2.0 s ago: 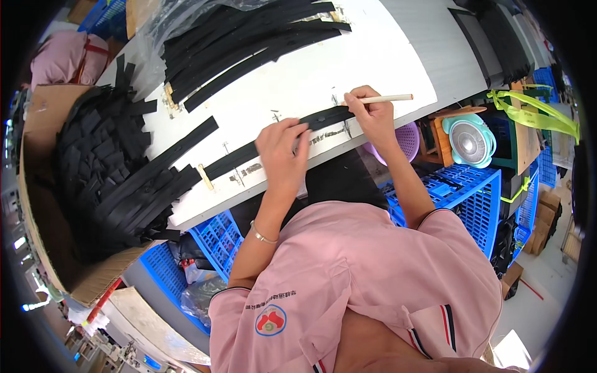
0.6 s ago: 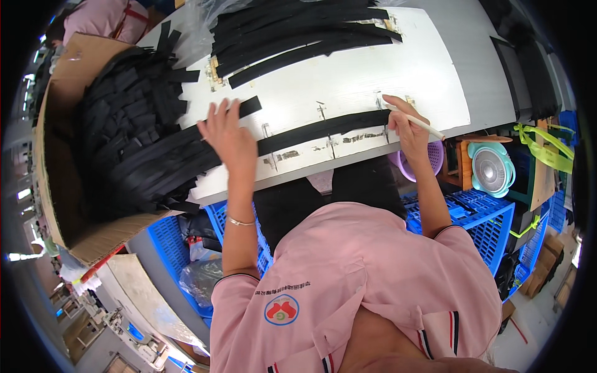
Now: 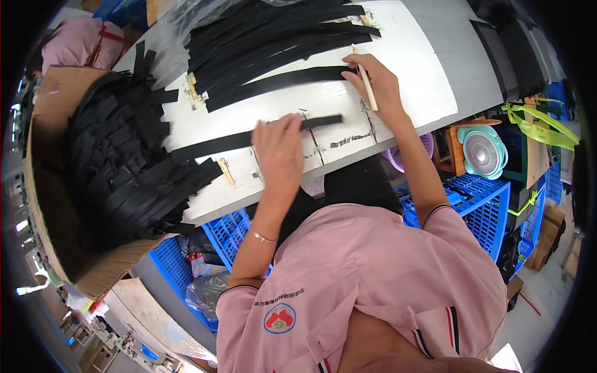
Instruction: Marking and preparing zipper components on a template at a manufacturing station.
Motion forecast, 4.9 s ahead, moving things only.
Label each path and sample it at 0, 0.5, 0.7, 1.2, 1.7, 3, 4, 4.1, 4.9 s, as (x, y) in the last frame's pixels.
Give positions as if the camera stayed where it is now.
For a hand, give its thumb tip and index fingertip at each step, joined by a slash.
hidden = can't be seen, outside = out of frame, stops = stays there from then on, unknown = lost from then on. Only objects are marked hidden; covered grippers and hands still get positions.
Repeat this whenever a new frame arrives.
white marking pencil: (366, 82) (379, 153) (398, 144) (401, 144) (312, 144) (293, 144) (345, 126) (346, 126) (404, 108)
black zipper strip: (280, 81) (289, 74) stops
black zipper strip: (252, 139) (292, 140) (306, 136) (303, 141) (299, 144) (298, 144) (298, 143) (300, 142) (304, 140)
left hand: (299, 135)/(297, 117) (345, 150)/(329, 117) (329, 160)/(306, 130) (288, 181)/(255, 161) (292, 179)/(255, 159) (293, 179)/(256, 158) (314, 151)/(307, 135) (312, 146)/(310, 138) (308, 147)/(307, 142)
right hand: (345, 75)/(347, 62) (364, 149)/(366, 129) (384, 137)/(385, 119) (389, 132)/(387, 117) (278, 146)/(275, 144) (272, 157)/(275, 159) (319, 123)/(321, 127) (320, 123)/(321, 126) (382, 104)/(373, 110)

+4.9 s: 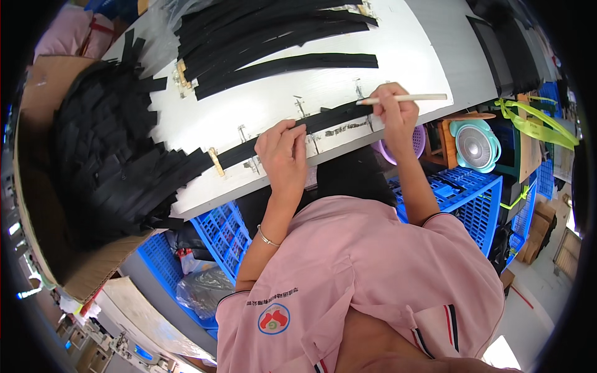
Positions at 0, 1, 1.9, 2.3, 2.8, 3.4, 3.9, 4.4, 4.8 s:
white marking pencil: (403, 98) (397, 100) (410, 96) (410, 94) (407, 96) (405, 98) (345, 142) (284, 160) (337, 144)
black zipper strip: (300, 127) (305, 127) (283, 73) (289, 64) stops
black zipper strip: hidden hidden hidden hidden hidden (173, 183) (173, 183) (197, 162) (235, 163)
black zipper strip: hidden hidden hidden hidden (149, 185) (198, 148) (245, 131) (247, 94) (247, 94)
black zipper strip: hidden hidden hidden hidden hidden hidden hidden (170, 160) (183, 159)
left hand: (302, 136)/(302, 130) (353, 117)/(353, 112) (317, 88)/(309, 66) (202, 173)/(201, 146) (190, 171)/(189, 153) (266, 120)/(262, 120) (255, 147)/(253, 132) (216, 152)/(203, 132) (265, 171)/(250, 147)
right hand: (381, 93)/(371, 98) (375, 96)/(371, 103) (392, 86)/(382, 93) (390, 85)/(380, 90) (385, 87)/(376, 92) (382, 87)/(374, 87) (331, 134)/(332, 124) (275, 159)/(270, 153) (331, 138)/(325, 133)

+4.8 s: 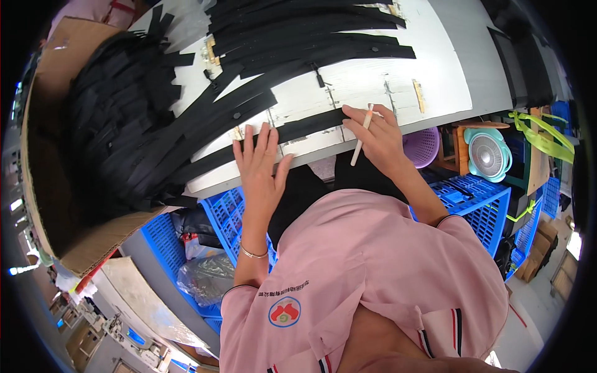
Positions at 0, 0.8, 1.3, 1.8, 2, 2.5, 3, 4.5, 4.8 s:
white marking pencil: (362, 135) (418, 130) (423, 127) (346, 118) (322, 111) (318, 116) (317, 120) (372, 104) (365, 105)
black zipper strip: (261, 143) (335, 113) (325, 117) (324, 117) (324, 116) (321, 117) (324, 116) (331, 114) (331, 113)
left hand: (287, 156)/(275, 130) (296, 157)/(271, 130) (294, 157)/(268, 132) (297, 154)/(271, 130) (299, 153)/(273, 130) (299, 152)/(273, 130) (299, 153)/(273, 130) (332, 122)/(330, 117) (331, 123)/(331, 117)
right hand: (356, 129)/(351, 123) (407, 118)/(411, 104) (416, 113)/(417, 101) (323, 116)/(310, 107) (294, 118)/(288, 116) (290, 121)/(287, 119) (289, 129)/(290, 129) (347, 105)/(345, 110) (346, 109)/(345, 114)

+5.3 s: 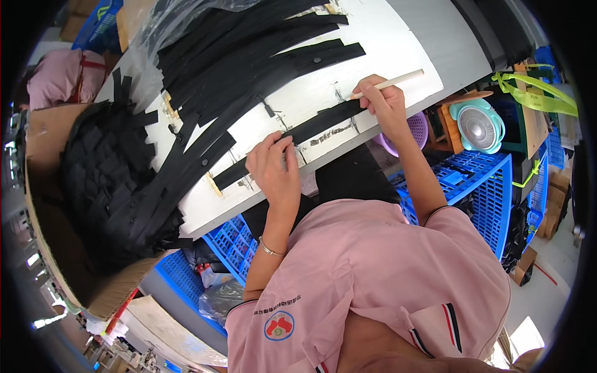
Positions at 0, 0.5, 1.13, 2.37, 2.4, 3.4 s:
white marking pencil: (386, 84) (376, 90) (378, 96) (340, 89) (339, 84) (385, 135)
black zipper strip: (294, 136) (290, 140) (290, 140) (262, 115) (260, 110) (266, 88)
black zipper strip: (182, 185) (182, 185) (182, 185) (166, 202) (173, 194) (288, 140)
left hand: (291, 147)/(288, 140) (339, 119)/(336, 110) (340, 120)/(336, 112) (218, 157)/(213, 146) (226, 154)/(221, 142) (280, 180)/(249, 161)
right hand: (362, 86)/(354, 94) (350, 92)/(347, 97) (354, 101)/(353, 109) (317, 91)/(331, 72) (314, 85)/(329, 67) (373, 117)/(372, 103)

